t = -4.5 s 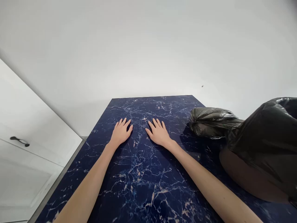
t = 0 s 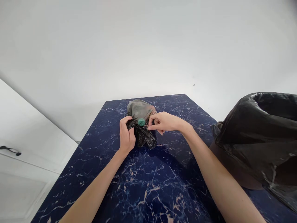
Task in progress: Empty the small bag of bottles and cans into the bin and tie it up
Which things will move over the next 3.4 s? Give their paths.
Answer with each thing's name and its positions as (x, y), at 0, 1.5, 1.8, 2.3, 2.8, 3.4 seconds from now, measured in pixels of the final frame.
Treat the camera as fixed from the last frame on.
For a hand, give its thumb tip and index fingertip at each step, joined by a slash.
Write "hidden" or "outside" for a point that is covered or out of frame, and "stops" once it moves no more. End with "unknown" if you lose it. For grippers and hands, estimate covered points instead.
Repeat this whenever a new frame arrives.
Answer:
small black plastic bag: (142, 122) (143, 123) (142, 126) (134, 140) (134, 133) (136, 130)
left hand: (131, 126)/(133, 120) (137, 123)/(136, 127) (137, 115)/(135, 119) (135, 105)/(130, 111) (127, 101)/(123, 109) (131, 118)/(136, 103)
right hand: (147, 130)/(150, 129) (154, 126)/(155, 125) (152, 127)/(153, 122) (146, 125)/(140, 117) (149, 111)/(151, 110) (151, 105)/(153, 106)

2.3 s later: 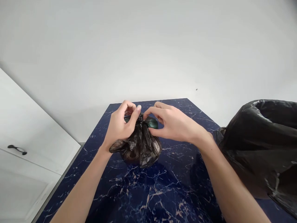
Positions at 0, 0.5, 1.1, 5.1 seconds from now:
small black plastic bag: (140, 142) (140, 136) (142, 133) (119, 145)
left hand: (140, 109)/(136, 115) (133, 105)/(129, 113) (136, 121)/(141, 107) (91, 88)/(114, 82)
right hand: (151, 128)/(145, 121) (154, 115)/(156, 114) (155, 109)/(157, 110) (123, 156)/(122, 152)

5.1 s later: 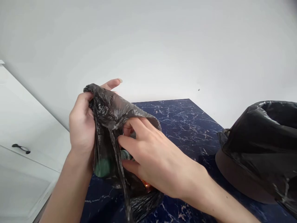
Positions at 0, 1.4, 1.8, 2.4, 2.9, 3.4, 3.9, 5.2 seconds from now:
small black plastic bag: (122, 146) (133, 153) (133, 153) (132, 160) (131, 173) (134, 164) (137, 180) (137, 180)
clear bottle with teal cap: hidden (147, 149) (148, 144) (189, 108) (140, 125) (150, 120) (149, 123) (93, 131)
right hand: (125, 157)/(124, 153) (154, 162)/(152, 149) (160, 145)/(155, 147) (209, 98)/(205, 79) (136, 122)/(142, 117) (150, 110)/(153, 110) (147, 99)/(156, 96) (146, 148)/(141, 148)

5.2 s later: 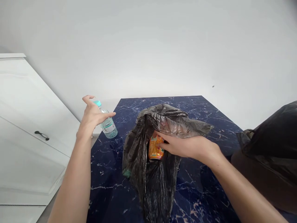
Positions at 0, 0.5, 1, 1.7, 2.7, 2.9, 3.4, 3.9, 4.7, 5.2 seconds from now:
small black plastic bag: (153, 158) (152, 156) (153, 157) (155, 178) (152, 166) (152, 166) (153, 167) (153, 146) (158, 153) (165, 155)
clear bottle with teal cap: (106, 122) (116, 123) stops
clear bottle with teal cap: hidden hidden (132, 165) hidden (91, 138) (93, 137) (101, 136) stops
orange soda can: (156, 147) (156, 147) (156, 147) (156, 147) (156, 147) (156, 147) (156, 147) (157, 142) (162, 151) (137, 154)
left hand: (116, 113)/(95, 99) (129, 102)/(124, 93) (137, 135)/(147, 123) (140, 97)/(150, 87) (105, 134)/(87, 126) (105, 132)/(88, 127) (113, 144)/(96, 138) (159, 151)/(166, 143) (166, 157)/(153, 136) (140, 170)/(125, 144)
right hand: (160, 142)/(155, 141) (139, 154)/(141, 154) (129, 158)/(127, 160) (178, 124)/(173, 93) (164, 173)/(156, 178) (164, 156)/(156, 158) (164, 141)/(154, 142) (165, 119)/(154, 122) (166, 122)/(163, 129) (173, 117)/(172, 124)

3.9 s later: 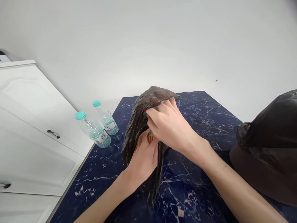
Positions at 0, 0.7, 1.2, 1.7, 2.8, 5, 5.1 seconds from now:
small black plastic bag: (144, 139) (149, 145) (156, 148) (152, 147) (152, 138) (168, 158) (169, 162)
orange soda can: (151, 136) (157, 145) (130, 147) (83, 159) (85, 155) stops
orange soda can: hidden hidden hidden (173, 132) (173, 132) (135, 148) (130, 147)
left hand: (155, 145)/(161, 137) (162, 151)/(150, 131) (132, 160)/(120, 138) (87, 153)/(70, 144) (150, 156)/(167, 148) (146, 162)/(131, 124) unknown
right hand: (156, 114)/(147, 118) (158, 117)/(156, 125) (165, 112)/(164, 119) (165, 117)/(171, 125) (168, 120)/(165, 121) (191, 109)/(187, 103) (190, 113)/(185, 109)

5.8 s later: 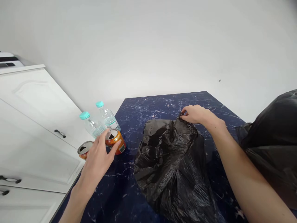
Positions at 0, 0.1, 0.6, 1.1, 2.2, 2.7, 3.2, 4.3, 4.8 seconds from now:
small black plastic bag: (173, 166) (173, 166) (173, 166) (174, 167) (177, 167) (185, 176) (181, 179) (166, 174) (181, 182)
left hand: (119, 140)/(109, 129) (118, 140)/(109, 130) (118, 142)/(105, 130) (136, 156)/(132, 142) (150, 169)/(146, 156) (137, 142)/(141, 147) (142, 141)/(139, 144) (138, 144)/(136, 141) (137, 144)/(134, 137)
right hand: (182, 117)/(181, 114) (181, 117)/(180, 115) (180, 117)/(180, 115) (179, 118)/(179, 116) (186, 114)/(182, 116) (177, 133)/(173, 125) (173, 152)/(173, 149) outside/(169, 180) unknown

